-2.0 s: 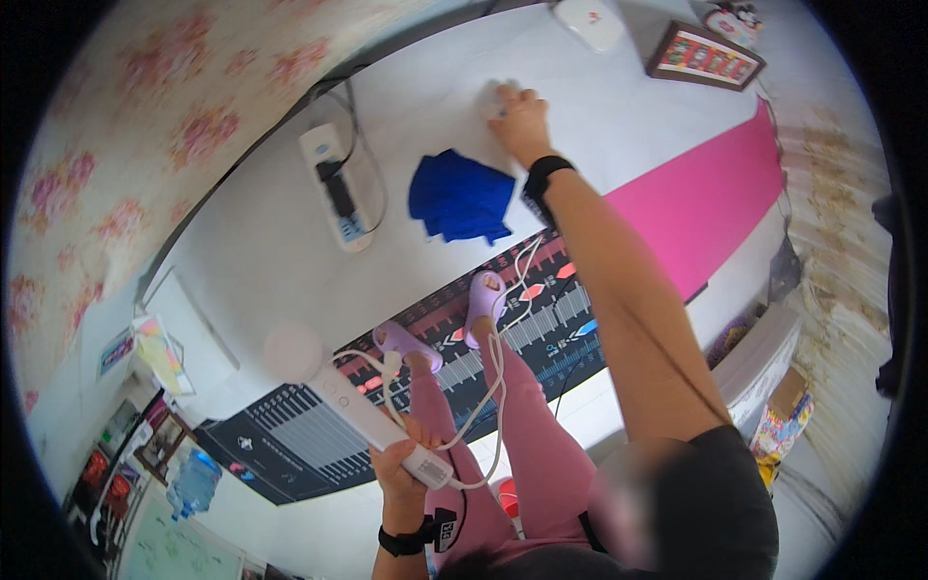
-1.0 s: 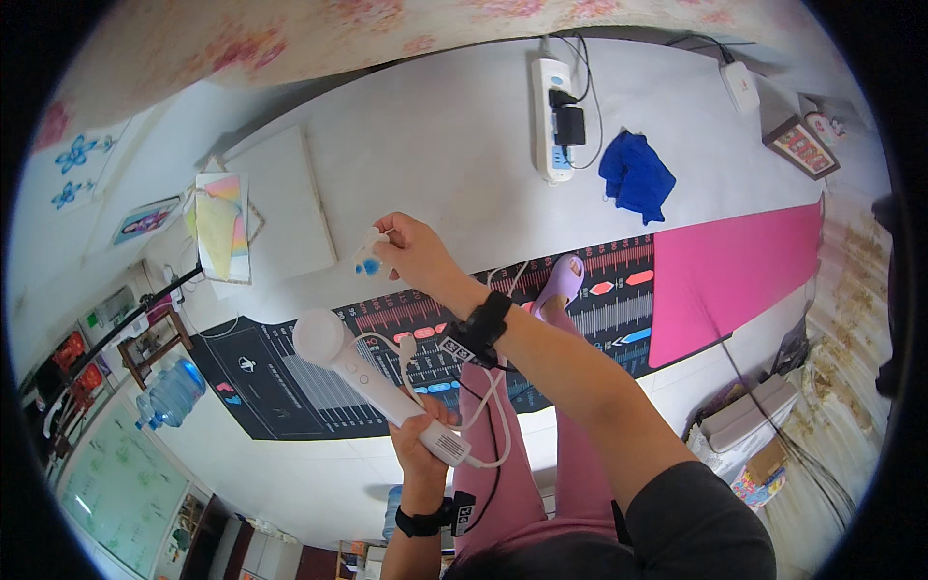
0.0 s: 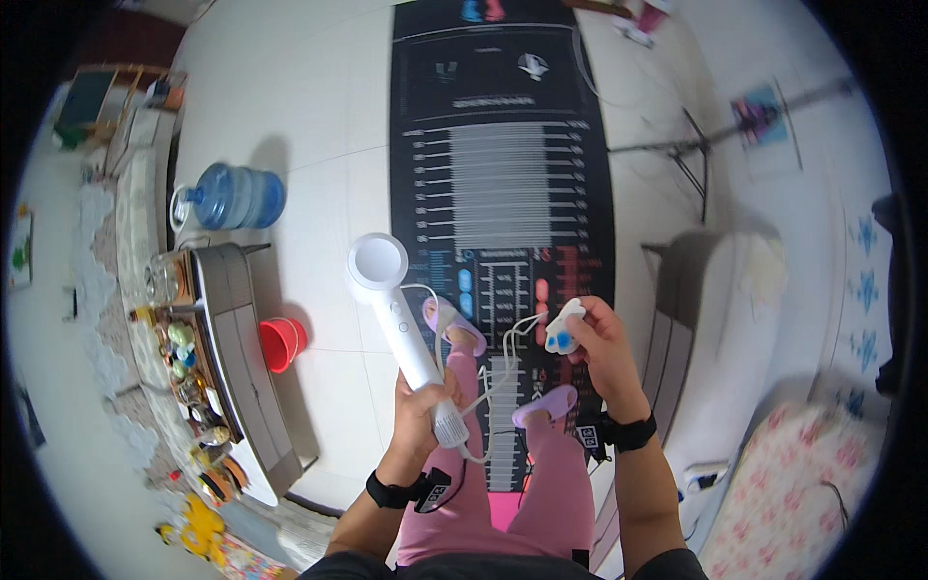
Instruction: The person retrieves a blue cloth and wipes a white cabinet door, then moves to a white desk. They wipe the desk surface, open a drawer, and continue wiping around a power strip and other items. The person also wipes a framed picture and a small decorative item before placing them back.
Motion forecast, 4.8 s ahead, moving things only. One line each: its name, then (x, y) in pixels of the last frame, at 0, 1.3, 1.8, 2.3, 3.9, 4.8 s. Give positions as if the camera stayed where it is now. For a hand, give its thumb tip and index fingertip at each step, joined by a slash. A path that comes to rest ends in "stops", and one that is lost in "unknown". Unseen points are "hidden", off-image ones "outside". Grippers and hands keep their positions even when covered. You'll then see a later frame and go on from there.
white hair dryer with cord: (397, 319) (237, 272) (239, 263) (235, 257) (615, 350) (599, 377)
small white and blue wrapper: (563, 329) (181, 151) (176, 190) hidden hidden hidden
blue cloth: (664, 510) (664, 510) (664, 510) (664, 510) (664, 510) (705, 420)
left hand: (449, 389)/(436, 362) (236, 266)/(244, 270) (227, 232)/(243, 245) (214, 211)/(237, 224) (560, 372)/(577, 346) (566, 435)/(569, 400)
right hand: (571, 316)/(566, 307) (176, 151)/(180, 148) (172, 193)/(173, 188) (157, 172)/(159, 172) (609, 524)/(625, 528) (686, 419)/(702, 413)

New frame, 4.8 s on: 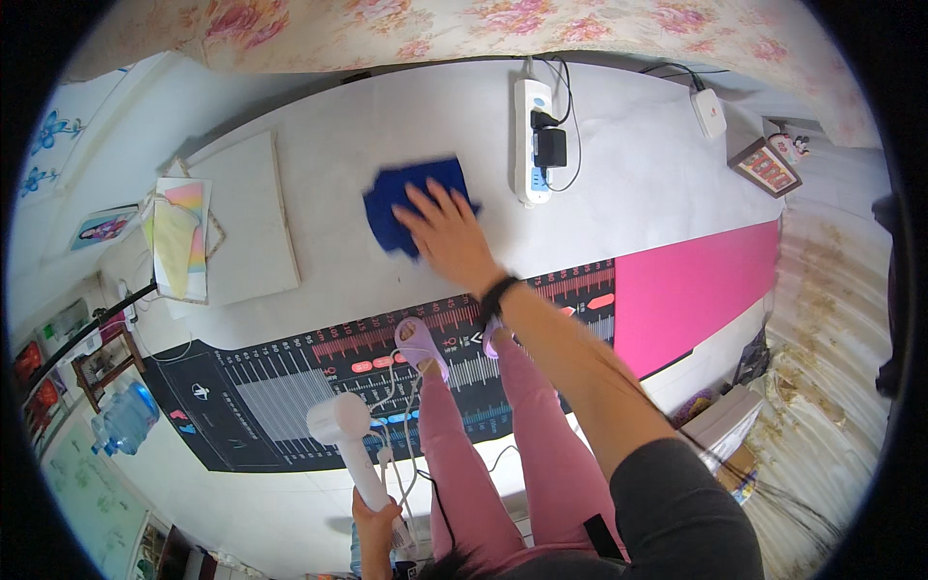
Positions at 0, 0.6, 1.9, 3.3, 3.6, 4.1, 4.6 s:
white hair dryer with cord: (354, 454) (340, 447) (347, 440) (307, 397) (301, 399) (289, 360) (303, 250)
blue cloth: (410, 203) (359, 274) (439, 216) (410, 289) (433, 194) (414, 233) (465, 231)
left hand: (396, 505)/(375, 483) (385, 500)/(360, 478) (391, 497)/(371, 471) (366, 458)/(341, 431) (362, 458)/(333, 430) (352, 422)/(320, 391) (344, 312)/(321, 289)
right hand: (420, 234)/(404, 207) (374, 314)/(351, 289) (435, 246)/(430, 228) (410, 290)/(414, 277) (430, 218)/(437, 211) (408, 248)/(419, 241) (448, 254)/(455, 242)

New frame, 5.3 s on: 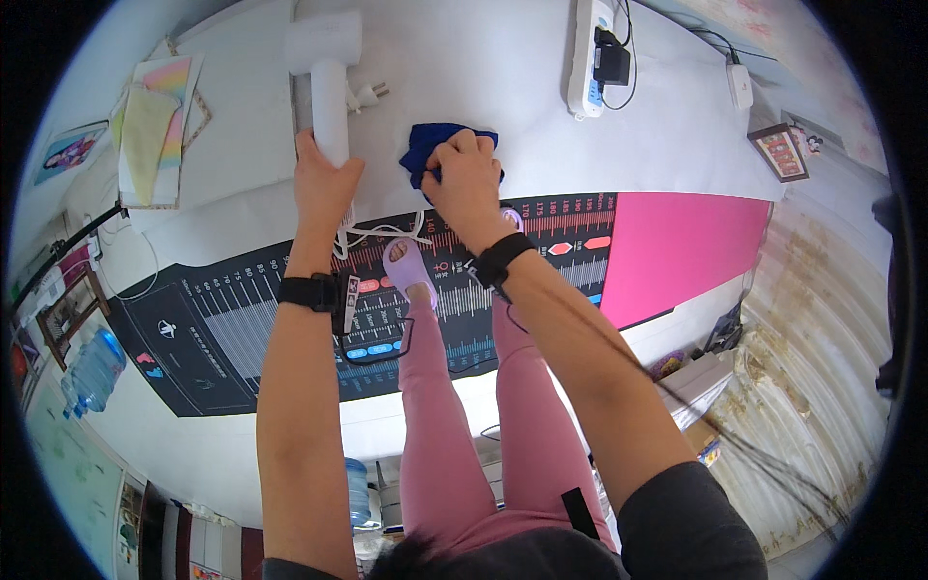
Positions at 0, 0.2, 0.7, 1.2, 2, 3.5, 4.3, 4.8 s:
white hair dryer with cord: (328, 94) (330, 90) (328, 90) (335, 90) (324, 92) (745, 311) (694, 257) (720, 253)
blue cloth: (439, 149) (452, 151) (439, 155) (439, 152) (532, 137) (463, 100) stops
left hand: (354, 158)/(317, 132) (354, 160)/(319, 133) (353, 161)/(317, 130) (358, 161)/(323, 128) (346, 160)/(307, 129) (729, 371)/(723, 332) (702, 317)/(679, 281) (723, 307)/(718, 278)
right hand: (431, 179)/(435, 169) (441, 178)/(444, 173) (425, 181)/(431, 170) (433, 176)/(437, 173) (516, 152)/(519, 145) (692, 317)/(689, 304) (747, 278)/(744, 275) (752, 267)/(743, 266)

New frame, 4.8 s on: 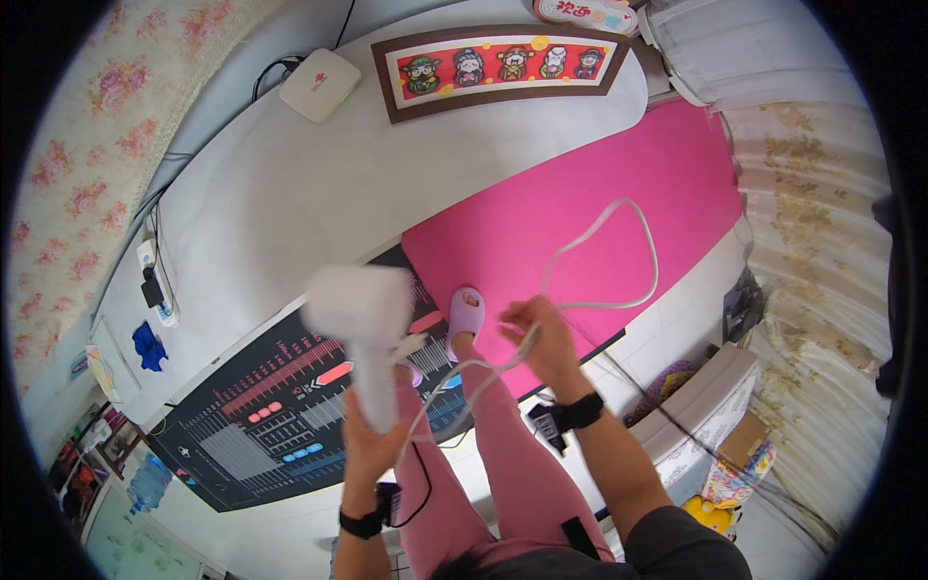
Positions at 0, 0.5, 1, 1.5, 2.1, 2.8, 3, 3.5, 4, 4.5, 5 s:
white hair dryer with cord: (368, 345) (563, 325) (574, 317) (579, 331) (612, 321) (473, 269) (454, 258) (457, 268) (455, 250) hidden hidden
wide drawer with gray front: hidden hidden hidden hidden (430, 249) (424, 297) (424, 297) (424, 297) (424, 297) (424, 297) (430, 292)
left hand: (402, 418)/(369, 383) (528, 385)/(526, 318) (531, 355)/(545, 324) (430, 222)/(431, 220) (444, 237)/(446, 236) (453, 324)/(451, 322) (432, 330)/(427, 319) (411, 250)/(401, 244) (365, 282)/(372, 280) (381, 339)/(387, 343) (378, 339)/(390, 337)
right hand: (543, 299)/(525, 306) (534, 348)/(519, 304) (548, 325)/(547, 312) (567, 324)/(564, 328) (582, 319)/(592, 311) (497, 262)/(471, 246) (479, 256)/(452, 240) (485, 266)/(456, 253) (493, 256)/(475, 237) (522, 290)/(516, 281) (510, 277)/(503, 267)

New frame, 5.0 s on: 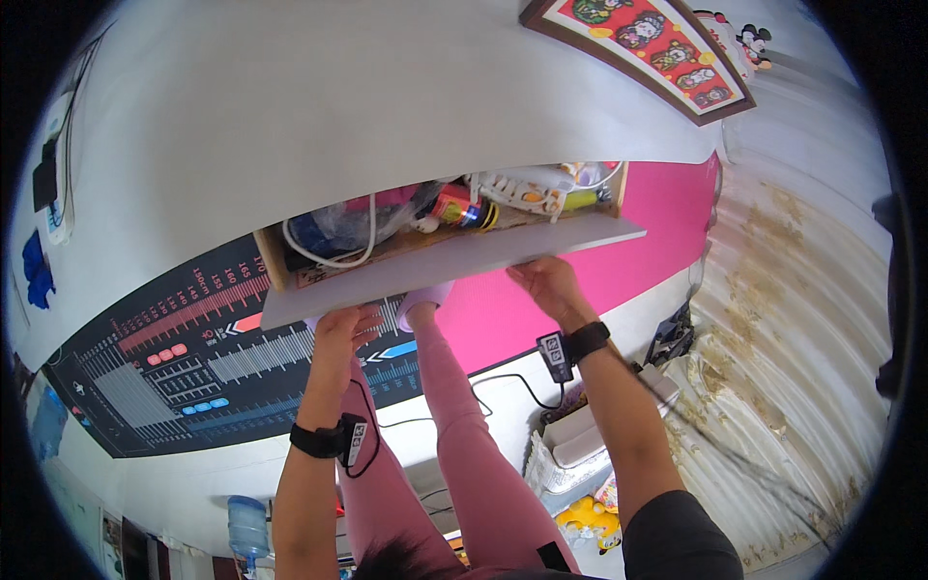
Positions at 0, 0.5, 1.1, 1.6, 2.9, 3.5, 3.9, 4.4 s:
blue cloth: (38, 270) (38, 270) (38, 270) (38, 270) (98, 284) (246, 140) (123, 115) (128, 50)
wide drawer with gray front: (452, 260) (369, 194) hidden hidden hidden hidden hidden hidden
left hand: (352, 304)/(365, 301) (350, 209)/(360, 180) (174, 383)/(161, 363) (80, 343)/(63, 328) (72, 327)/(50, 304) (100, 205)/(75, 194) unknown
right hand: (532, 263)/(523, 248) (523, 181)/(532, 145) (281, 370)/(264, 350) (51, 314)/(31, 296) (118, 318)/(94, 287) (242, 173)/(238, 120) (111, 153)/(119, 102) (126, 76)/(123, 48)

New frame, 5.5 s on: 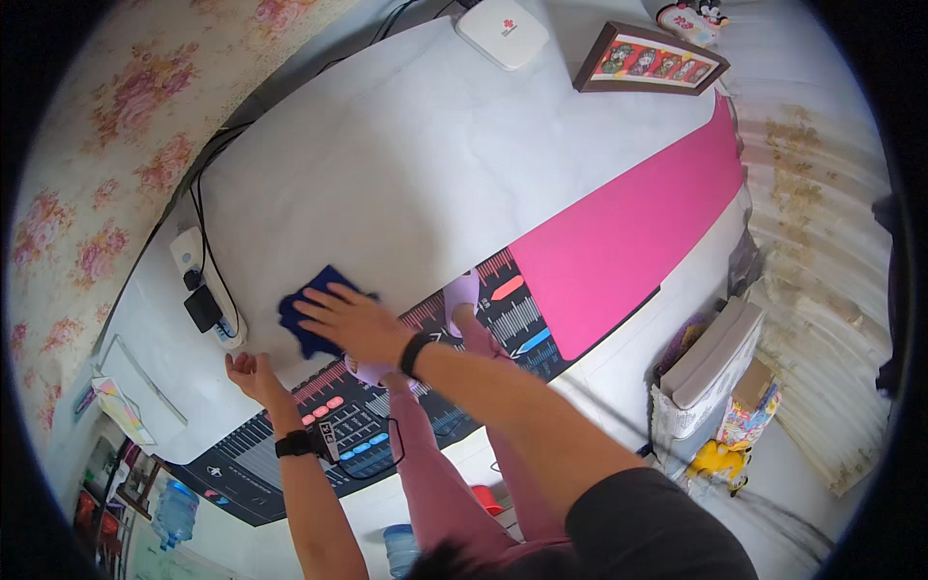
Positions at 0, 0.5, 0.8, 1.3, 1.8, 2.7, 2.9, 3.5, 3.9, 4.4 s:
blue cloth: (322, 309) (472, 174) (283, 350) (502, 203) (265, 375) (421, 194) (437, 158) (488, 17) (479, 30) (489, 36)
left hand: (258, 353)/(228, 352) (252, 361)/(232, 348) (249, 360)/(232, 349) (330, 419)/(317, 412) (331, 459)/(321, 454) (350, 357)/(329, 342) (354, 337)/(329, 326) (346, 349)/(323, 337) stops
right hand: (336, 343)/(304, 323) (462, 196)/(468, 168) (290, 381)/(264, 365) (502, 226)/(496, 190) (272, 390)/(251, 377) (422, 215)/(399, 187) (443, 176)/(420, 153) (473, 43)/(491, 7) (465, 63)/(479, 23) (505, 77)/(499, 41)

